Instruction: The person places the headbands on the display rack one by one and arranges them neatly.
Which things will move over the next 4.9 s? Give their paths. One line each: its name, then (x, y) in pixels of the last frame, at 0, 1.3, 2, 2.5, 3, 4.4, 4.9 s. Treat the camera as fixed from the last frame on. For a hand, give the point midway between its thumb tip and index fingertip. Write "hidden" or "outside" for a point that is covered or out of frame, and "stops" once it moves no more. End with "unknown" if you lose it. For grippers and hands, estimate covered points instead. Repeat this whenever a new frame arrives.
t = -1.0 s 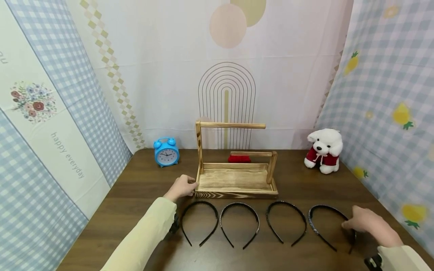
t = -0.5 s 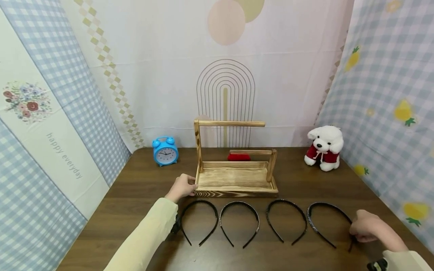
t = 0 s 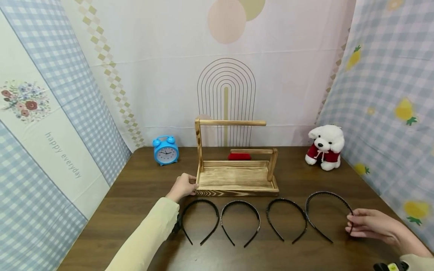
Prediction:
black headband with blue beads: hidden (324, 184) (322, 170) (315, 165) (310, 156) (289, 142) (283, 137)

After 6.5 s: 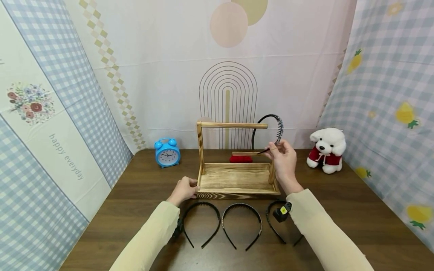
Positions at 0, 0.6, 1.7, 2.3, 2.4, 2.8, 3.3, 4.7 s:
black headband with blue beads: (268, 133) (260, 135) (248, 136) (242, 136) (240, 136) (236, 137) (229, 137) (217, 135)
right hand: (271, 143) (264, 145) (253, 147) (245, 146) (244, 146) (241, 147) (233, 147) (216, 148)

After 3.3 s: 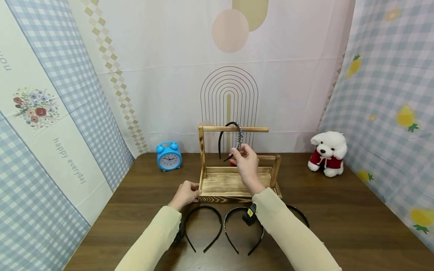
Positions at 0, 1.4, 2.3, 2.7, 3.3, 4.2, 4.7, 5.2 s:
black headband with blue beads: (231, 140) (218, 138) stops
right hand: (234, 150) (217, 151) (233, 159) (241, 163) (251, 167) (271, 185) (288, 196) (305, 217)

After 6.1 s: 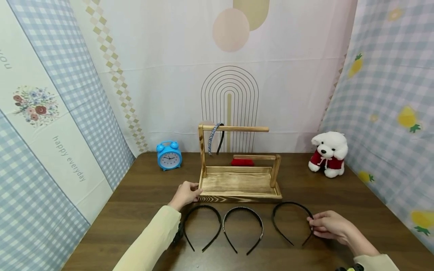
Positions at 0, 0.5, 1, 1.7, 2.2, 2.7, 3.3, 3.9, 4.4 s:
black headband with dark beads: (293, 223) (289, 222) (290, 209) (294, 182) (293, 169) (291, 160) (286, 148) (282, 142) (277, 139)
right hand: (310, 221) (303, 217) (304, 206) (308, 189) (307, 179) (304, 169) (297, 156) (292, 149) (285, 146)

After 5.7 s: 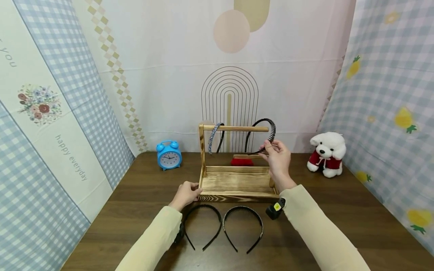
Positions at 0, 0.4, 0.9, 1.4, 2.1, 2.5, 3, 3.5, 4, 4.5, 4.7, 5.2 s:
black headband with dark beads: (260, 136) (255, 136) (248, 135) (243, 136) (234, 139) (230, 140) stops
right hand: (267, 142) (261, 141) (252, 139) (246, 140) (236, 143) (231, 146) (227, 146) (235, 152) (243, 167) (250, 194) (257, 206) (264, 223)

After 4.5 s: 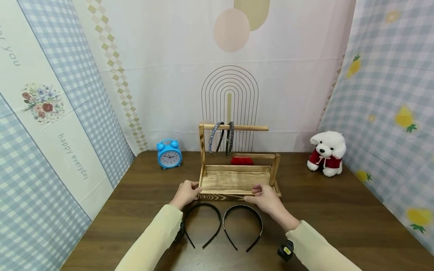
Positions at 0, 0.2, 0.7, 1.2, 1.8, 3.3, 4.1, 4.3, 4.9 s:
black headband with silver beads: (243, 227) (243, 227) (243, 226) (243, 223) (241, 199) (240, 166) (246, 166) (249, 165) (258, 165)
right hand: (250, 193) (256, 204) (263, 221) (260, 216) (256, 200) (249, 172) (252, 173) (253, 173) (262, 174)

